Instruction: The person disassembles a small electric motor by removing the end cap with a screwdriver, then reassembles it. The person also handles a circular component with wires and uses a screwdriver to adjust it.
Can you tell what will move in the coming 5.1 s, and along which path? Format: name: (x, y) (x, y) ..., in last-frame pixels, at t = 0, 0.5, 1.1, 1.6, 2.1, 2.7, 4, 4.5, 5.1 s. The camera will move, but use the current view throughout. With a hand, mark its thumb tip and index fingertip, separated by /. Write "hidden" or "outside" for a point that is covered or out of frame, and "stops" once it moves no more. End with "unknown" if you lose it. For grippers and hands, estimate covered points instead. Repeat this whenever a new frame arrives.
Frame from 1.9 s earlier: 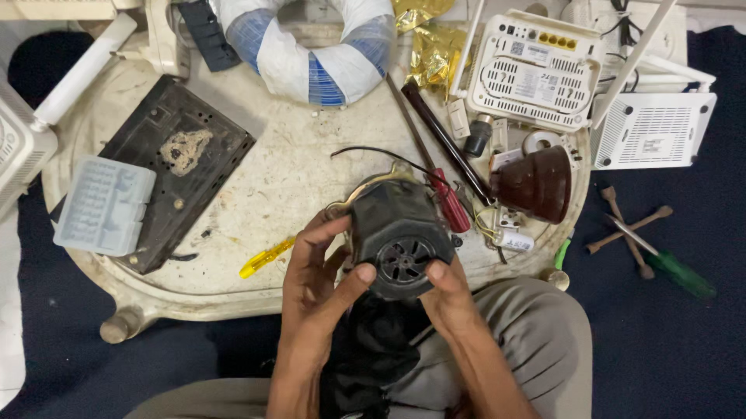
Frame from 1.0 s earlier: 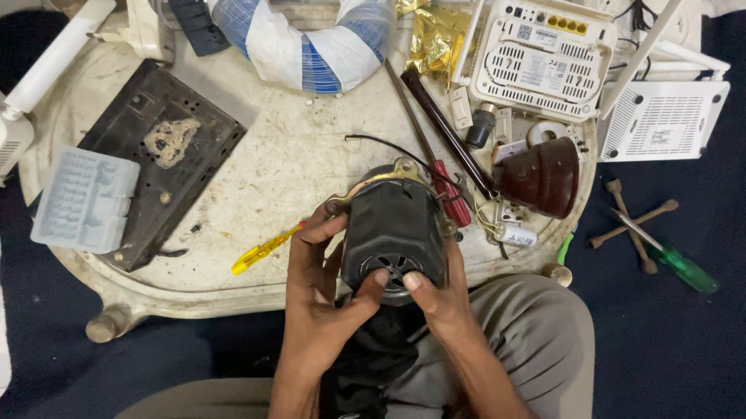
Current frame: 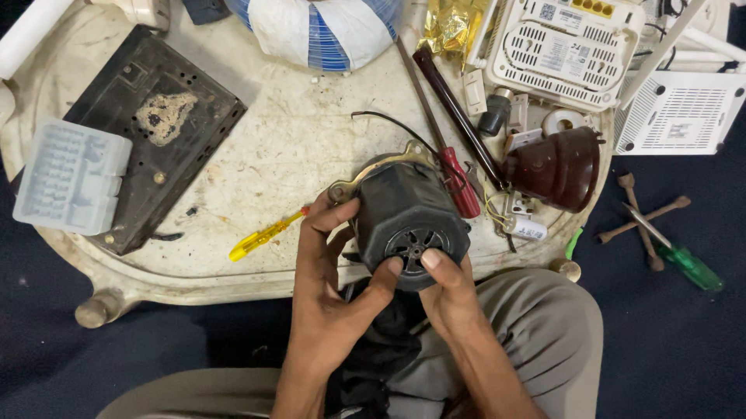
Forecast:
black electric motor with brass flange: (406, 221) (401, 221) (392, 221) (386, 219) (394, 220) (403, 219) (407, 210) (405, 207) (409, 196)
small dark screw: hidden hidden hidden hidden hidden hidden (327, 250) (327, 250) (347, 237)
left hand: (398, 266)/(354, 203) (388, 266)/(345, 203) (368, 247)/(341, 203) (361, 233)/(341, 208) (375, 248)/(345, 208) (396, 270)/(348, 195) (256, 218)/(280, 206) (280, 233)/(287, 224) (351, 231)/(345, 226)
right hand: (431, 254)/(414, 220) (422, 273)/(417, 211) (448, 254)/(405, 211) (430, 234)/(400, 223) (438, 243)/(404, 215) (422, 266)/(420, 213) (434, 233)/(419, 208) (433, 218)/(412, 207) (438, 208)/(418, 198)

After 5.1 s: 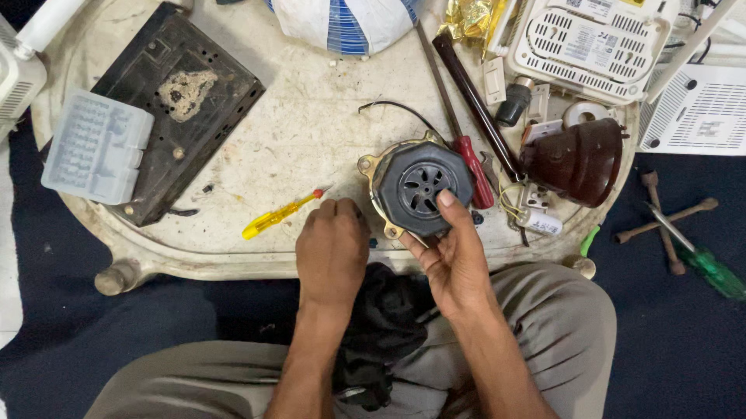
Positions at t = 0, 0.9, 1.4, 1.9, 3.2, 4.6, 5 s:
black electric motor with brass flange: (420, 186) (400, 189) (399, 191) (398, 192) (401, 190) (373, 209) (386, 217)
small dark screw: (355, 222) (401, 191) (399, 195) (396, 197) hidden hidden hidden
left hand: (361, 219)/(355, 214) (384, 211)/(385, 191) (382, 214)/(381, 200) (384, 210)/(384, 198) (320, 182)/(351, 172) (255, 177)/(328, 154) (266, 194)/(330, 154)
right hand: (448, 198)/(429, 189) (417, 212)/(409, 213) (413, 215)/(407, 206) (419, 211)/(408, 206) (425, 205)/(411, 216) (362, 278)/(441, 175) (365, 303)/(456, 173)

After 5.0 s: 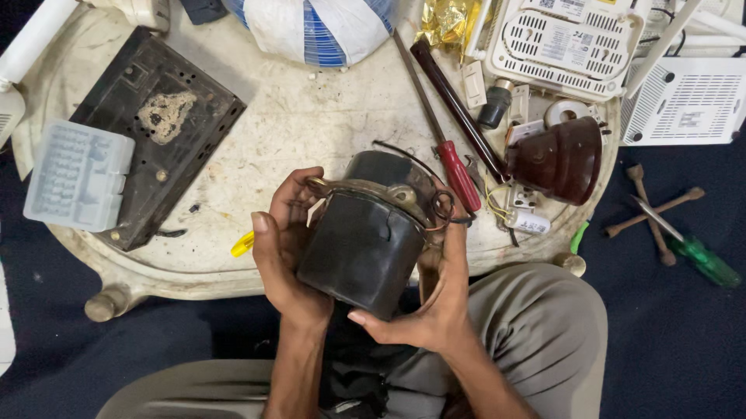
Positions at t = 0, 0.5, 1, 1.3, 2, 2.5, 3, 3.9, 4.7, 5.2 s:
black electric motor with brass flange: (371, 230) (374, 234) (359, 232) (366, 226) (378, 219) (402, 204) (405, 199) (410, 203) (410, 203) (412, 195)
left hand: (250, 215)/(315, 171) (268, 216)/(318, 177) (259, 200)/(310, 179) (280, 196)/(318, 180) (344, 195)/(330, 178) (329, 191)/(334, 172) (291, 192)/(315, 179) (270, 230)/(320, 191) (262, 246)/(281, 203) (346, 202)/(359, 205)
right hand: (355, 317)/(440, 182) (363, 312)/(425, 187) (378, 271)/(397, 200) (422, 227)/(392, 208) (420, 209)/(395, 211) (449, 190)/(419, 194) (454, 188)/(422, 196) (382, 273)/(372, 245) (412, 271)/(433, 241) (383, 222)/(460, 145)

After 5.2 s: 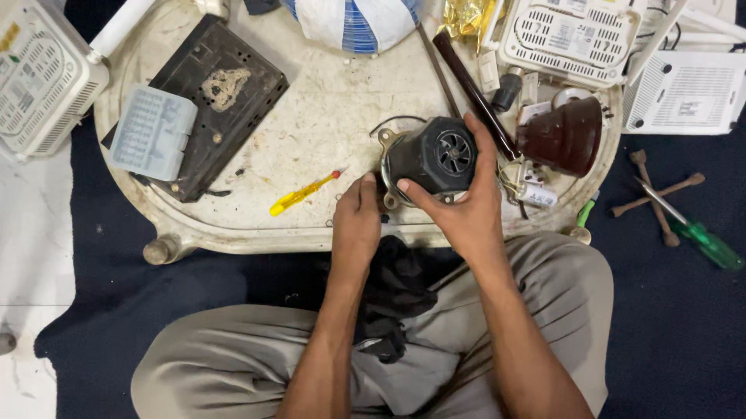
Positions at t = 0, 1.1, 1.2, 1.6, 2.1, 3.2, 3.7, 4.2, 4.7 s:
black electric motor with brass flange: (429, 161) (453, 150) (452, 149) (440, 159) (444, 170) (442, 192) (438, 173) (443, 159) (420, 171)
left hand: (368, 179)/(379, 186) (379, 166)/(383, 142) (389, 172)/(393, 149) (357, 173)/(359, 137) (347, 182)/(354, 142) (300, 181)/(336, 157) (367, 185)/(355, 151) (372, 177)/(373, 153) (376, 171)/(374, 151)
right hand: (402, 187)/(471, 117) (494, 152)/(471, 136) (497, 151)/(464, 134) (503, 153)/(450, 140) (513, 160)/(456, 148) (511, 170)/(451, 158) (503, 166)/(440, 155) (474, 176)/(471, 149) (392, 215)/(480, 132)

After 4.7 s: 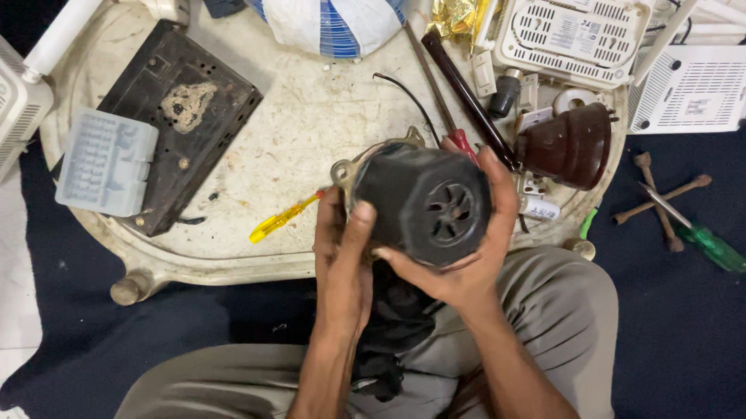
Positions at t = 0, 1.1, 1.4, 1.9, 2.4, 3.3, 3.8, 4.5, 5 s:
black electric motor with brass flange: (415, 203) (376, 207) (376, 204) (380, 199) (365, 192) (261, 193) (331, 190) (363, 192) (366, 191)
yellow tester screwdriver: (283, 218) (283, 218) (283, 218) (283, 218) (283, 218) (398, 207) (516, 197) (450, 191) (447, 188)
left hand: (365, 205)/(362, 173) (300, 214)/(349, 175) (318, 211)/(348, 175) (346, 218)/(336, 181) (331, 212)/(331, 171) (216, 226)/(238, 192) (294, 210)/(296, 168) (336, 210)/(322, 174) (340, 210)/(321, 176)
right hand: (384, 253)/(486, 160) (381, 255)/(393, 204) (382, 252)/(394, 207) (387, 244)/(399, 201) (436, 189)/(440, 163) (327, 241)/(318, 225) (528, 196)/(531, 161) (461, 195)/(456, 144) (456, 195)/(457, 142)

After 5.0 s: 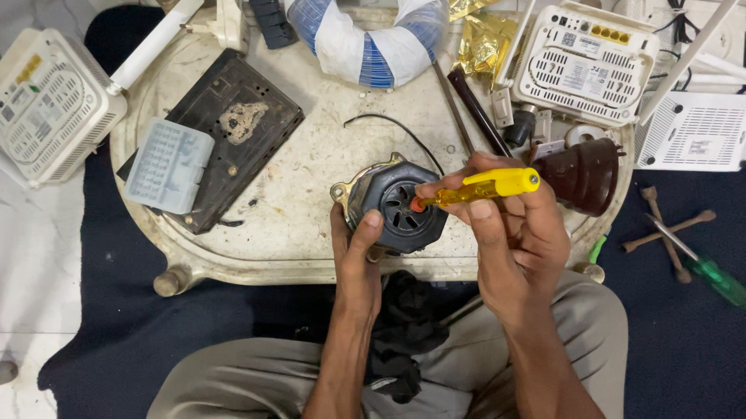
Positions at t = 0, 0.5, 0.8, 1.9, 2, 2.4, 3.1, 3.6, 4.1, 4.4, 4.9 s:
yellow tester screwdriver: (478, 190) (479, 187) (480, 185) (476, 205) (462, 194) (452, 217) (457, 214) (474, 205) (470, 207) (525, 182) (482, 153)
left hand: (372, 219)/(350, 195) (369, 216)/(354, 189) (372, 216)/(355, 190) (378, 217)/(358, 192) (377, 216)/(353, 192) (387, 220)/(358, 193) (383, 217)/(351, 199) (380, 216)/(350, 199) (381, 215)/(349, 202) (378, 217)/(349, 201) (361, 211)/(353, 193)
right hand: (480, 202)/(482, 160) (481, 197)/(480, 162) (481, 195)/(478, 158) (437, 213)/(453, 182) (443, 214)/(447, 175) (426, 226)/(456, 200) (425, 218)/(449, 203) (425, 210)/(451, 174) (431, 211)/(459, 193) (496, 179)/(499, 176) (480, 170)/(468, 161)

